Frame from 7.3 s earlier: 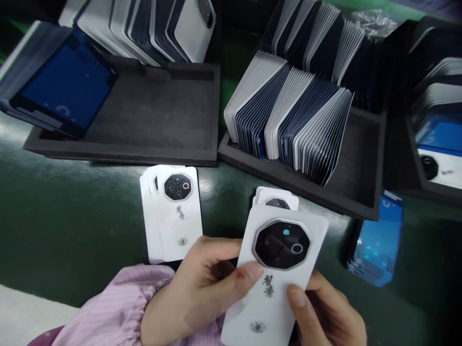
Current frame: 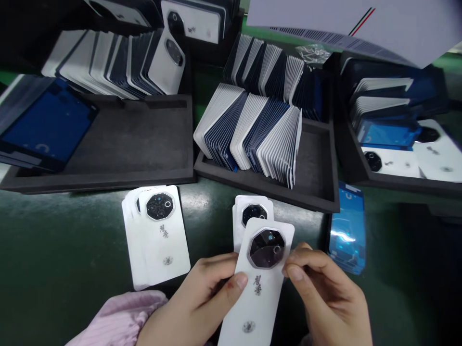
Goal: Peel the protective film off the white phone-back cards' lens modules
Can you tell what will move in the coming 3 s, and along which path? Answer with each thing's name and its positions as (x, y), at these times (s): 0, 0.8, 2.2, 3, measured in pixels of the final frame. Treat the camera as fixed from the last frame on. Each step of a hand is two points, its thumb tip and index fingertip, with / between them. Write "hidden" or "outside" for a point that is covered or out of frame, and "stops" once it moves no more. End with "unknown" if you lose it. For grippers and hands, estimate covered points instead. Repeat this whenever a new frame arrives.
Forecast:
white phone-back card with black lens module: (258, 285) (253, 288) (251, 277) (255, 250)
left hand: (253, 272)/(261, 300) (249, 271)/(256, 308) (242, 264)/(249, 285) (182, 233)/(149, 202)
right hand: (285, 263)/(287, 274) (286, 260)/(287, 269) (268, 256)/(271, 265) (269, 239)/(272, 235)

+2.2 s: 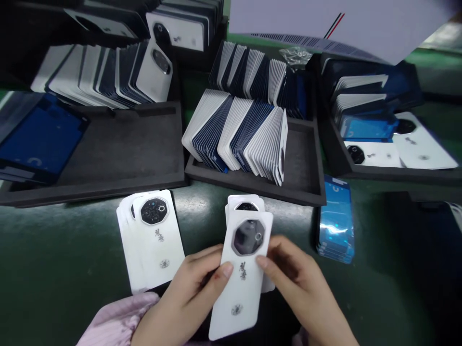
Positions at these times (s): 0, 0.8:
white phone-back card with black lens module: (243, 272) (249, 247)
left hand: (232, 260)/(241, 280) (177, 235)/(143, 208)
right hand: (259, 251)/(263, 260) (261, 235)/(264, 231)

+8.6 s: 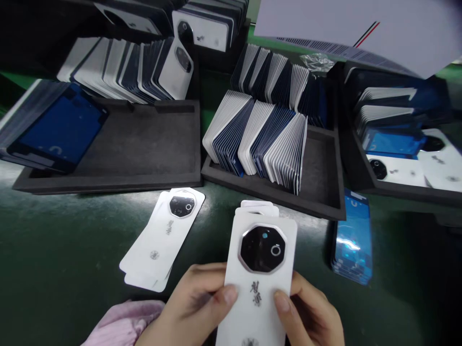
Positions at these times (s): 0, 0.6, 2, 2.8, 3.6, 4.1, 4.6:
white phone-back card with black lens module: (256, 290) (257, 272) (265, 298) (268, 299) (262, 259) (266, 212) (266, 212)
white phone-back card with black lens module: (167, 234) (167, 234) (167, 234) (167, 234) (165, 231) (253, 272) (247, 295)
left hand: (243, 286)/(246, 332) (249, 274)/(244, 307) (249, 289)/(225, 312) (252, 297)/(230, 319) (172, 235)/(153, 212) (259, 314)/(236, 240) (253, 271)/(244, 289)

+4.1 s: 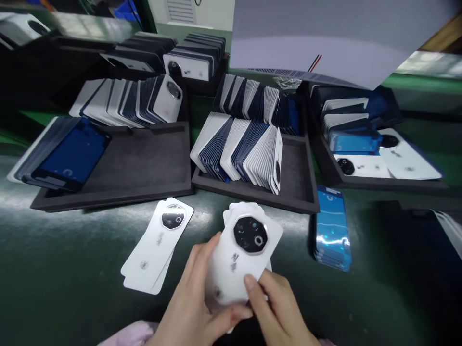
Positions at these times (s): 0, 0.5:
white phone-back card with black lens module: (237, 259) (230, 277)
left hand: (244, 297)/(223, 236) (233, 256)/(230, 277)

